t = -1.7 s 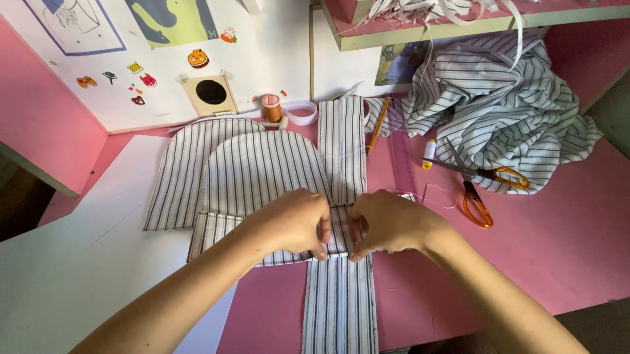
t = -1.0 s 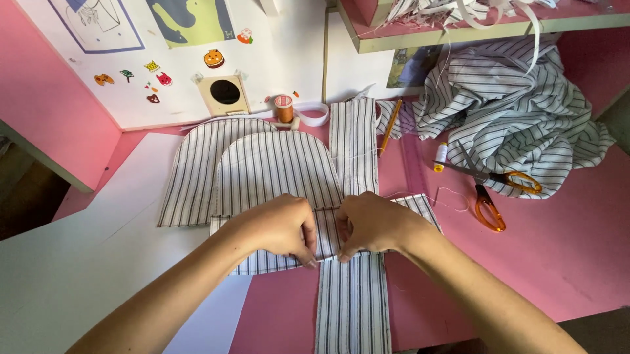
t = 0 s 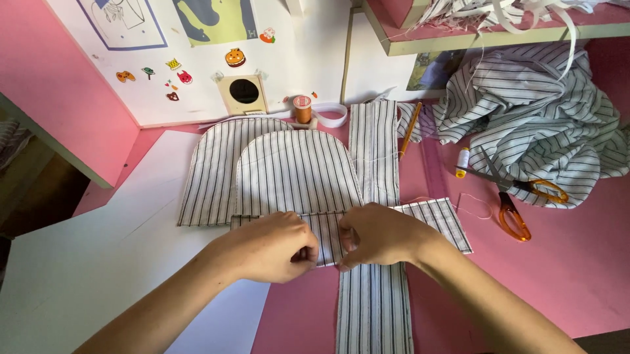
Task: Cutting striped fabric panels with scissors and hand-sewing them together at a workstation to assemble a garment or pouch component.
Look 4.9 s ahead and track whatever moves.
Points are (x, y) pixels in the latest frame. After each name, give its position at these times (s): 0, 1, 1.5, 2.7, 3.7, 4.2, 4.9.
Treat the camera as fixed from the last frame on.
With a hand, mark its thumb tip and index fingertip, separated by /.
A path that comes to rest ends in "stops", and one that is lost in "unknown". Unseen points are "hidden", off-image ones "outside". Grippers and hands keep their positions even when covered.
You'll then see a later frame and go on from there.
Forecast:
short striped fabric strip: (345, 238) (338, 230) (339, 231) (341, 228) (337, 224) (335, 224) (327, 228)
left hand: (310, 262)/(305, 270) (298, 265)/(295, 263) (292, 268)/(286, 261) (324, 258)/(316, 206) (333, 266)/(324, 199) (329, 254)/(322, 203) (283, 213)/(294, 208)
right hand: (343, 268)/(346, 256) (321, 260)/(332, 250) (326, 260)/(333, 249) (390, 247)/(377, 172) (367, 251)/(354, 192) (366, 251)/(357, 199) (364, 251)/(360, 192)

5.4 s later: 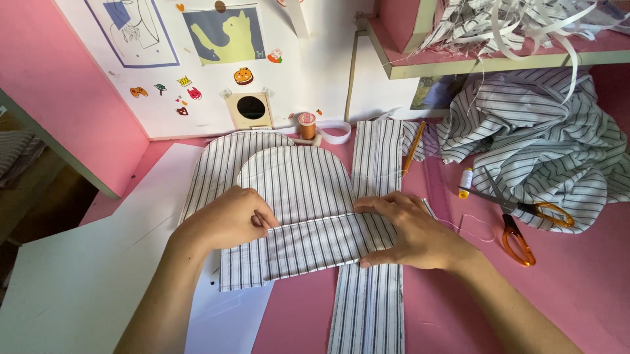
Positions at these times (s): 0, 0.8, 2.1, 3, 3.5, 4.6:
short striped fabric strip: (325, 244) (329, 242) (373, 229) (409, 219) (406, 215) (405, 225)
rounded striped fabric panel: (295, 195) (295, 195) (295, 195) (298, 149) (313, 150) (333, 167)
left hand: (265, 231)/(276, 229) (326, 243)/(328, 215) (372, 264)/(367, 228) (262, 164)/(264, 156) (281, 184)/(279, 172) (311, 206)/(315, 209)
right hand: (361, 269)/(360, 208) (357, 274)/(354, 204) (401, 206)/(379, 186) (438, 170)/(385, 171) (438, 184)/(416, 178) (437, 180)/(414, 180)

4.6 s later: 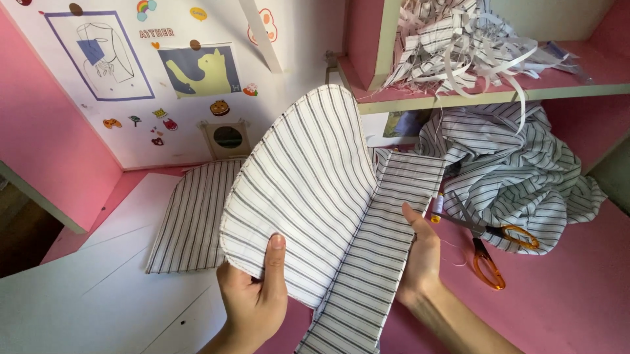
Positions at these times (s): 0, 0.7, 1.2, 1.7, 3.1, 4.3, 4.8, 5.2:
short striped fabric strip: (377, 254) (400, 175) (339, 189) (286, 180) (377, 306) (354, 296) stops
rounded striped fabric panel: (300, 202) (434, 269) (429, 275) (380, 256) (404, 176) (367, 209) (365, 213) (289, 163)
left hand: (278, 242)/(282, 244) outside/(368, 288) (328, 251)/(328, 264) (286, 224)/(291, 222) outside/(347, 323) (304, 337)/(314, 307) (301, 319)/(293, 287) (264, 214)/(265, 220)
right hand: (404, 209)/(384, 209) (406, 206)/(381, 203) (400, 185)/(370, 186) (425, 191)/(384, 194) (454, 173)/(465, 168) (417, 184)/(411, 181) (411, 188)/(405, 178) (432, 178)/(427, 167)

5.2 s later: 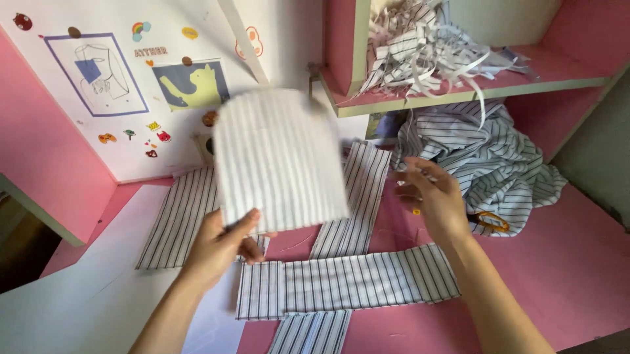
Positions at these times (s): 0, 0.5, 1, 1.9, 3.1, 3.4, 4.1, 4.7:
rounded striped fabric panel: (281, 162) (250, 195) (255, 197) (254, 200) (252, 190) (275, 207) (320, 274) (336, 261)
needle with white thread: hidden (414, 233) (414, 233) (425, 216) (330, 172) (365, 164) (340, 201) (344, 202)
left hand: (259, 210)/(261, 217) (188, 202)/(201, 231) (178, 193)/(193, 200) (209, 203)/(203, 204) (230, 194)/(207, 227) (221, 194)/(223, 178) (277, 253)/(276, 247) (393, 132)/(387, 127)
right hand: (410, 170)/(404, 160) (408, 229)/(405, 231) (422, 232)/(417, 237) (441, 227)/(428, 225) (336, 175)/(332, 180) (369, 163)/(369, 171) (341, 197)/(336, 210) (344, 197)/(337, 208)

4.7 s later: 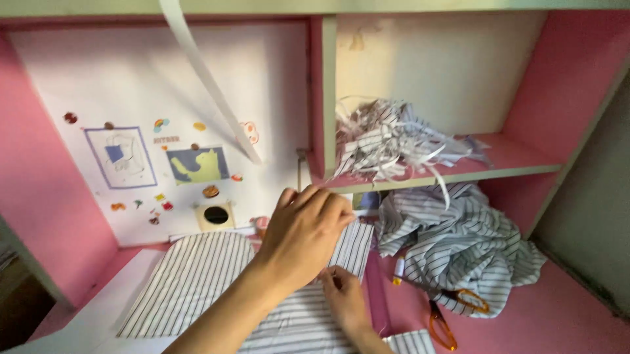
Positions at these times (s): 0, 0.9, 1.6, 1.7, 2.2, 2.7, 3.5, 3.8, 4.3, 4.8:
rounded striped fabric panel: (290, 320) (290, 320) (290, 320) (290, 320) (290, 320) (290, 320) (290, 320) (290, 320) (290, 320) (297, 341)
needle with white thread: (323, 275) (308, 273) (383, 242) (391, 239) (535, 239) outside (440, 257) (447, 253) (439, 252) (313, 275)
left hand: (351, 218)/(346, 214) (299, 270)/(299, 248) (264, 286)/(266, 294) (260, 288)/(264, 296) (263, 347)/outside outside (388, 177)/(388, 182) (355, 119)/(354, 107) (320, 165)/(332, 153) (248, 306)/(236, 295)
right hand: (322, 270)/(316, 281) (313, 267)/(308, 284) (389, 232)/(382, 246) (398, 232)/(390, 245) (538, 254)/(526, 246) outside (447, 267)/(440, 256) (452, 263)/(448, 253) (444, 261)/(438, 253) (319, 274)/(316, 272)

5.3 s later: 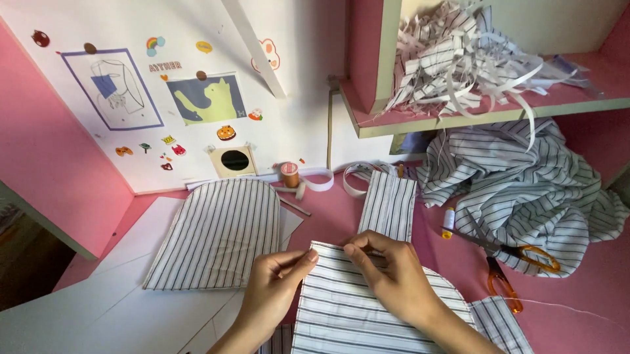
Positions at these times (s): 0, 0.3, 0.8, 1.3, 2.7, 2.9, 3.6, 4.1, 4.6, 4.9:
rounded striped fabric panel: (374, 310) (379, 319) (374, 326) (371, 308) (342, 249) (342, 265) (361, 267) (359, 266) (357, 265) (355, 262)
needle with white thread: (345, 247) (343, 260) (340, 266) (407, 221) (405, 218) (354, 235) (321, 270) (318, 269) stops
left hand: (316, 257)/(324, 261) (324, 271)/(327, 260) (323, 272)/(324, 262) (331, 302)/(305, 295) (281, 253)/(276, 229) (293, 256)/(283, 239) (316, 277)/(313, 275) stops
right hand: (347, 249)/(343, 257) (345, 261)/(355, 281) (343, 267)/(355, 287) (406, 224)/(407, 230) (415, 217)/(405, 225) (373, 245)/(362, 242) (337, 280)/(325, 264) stops

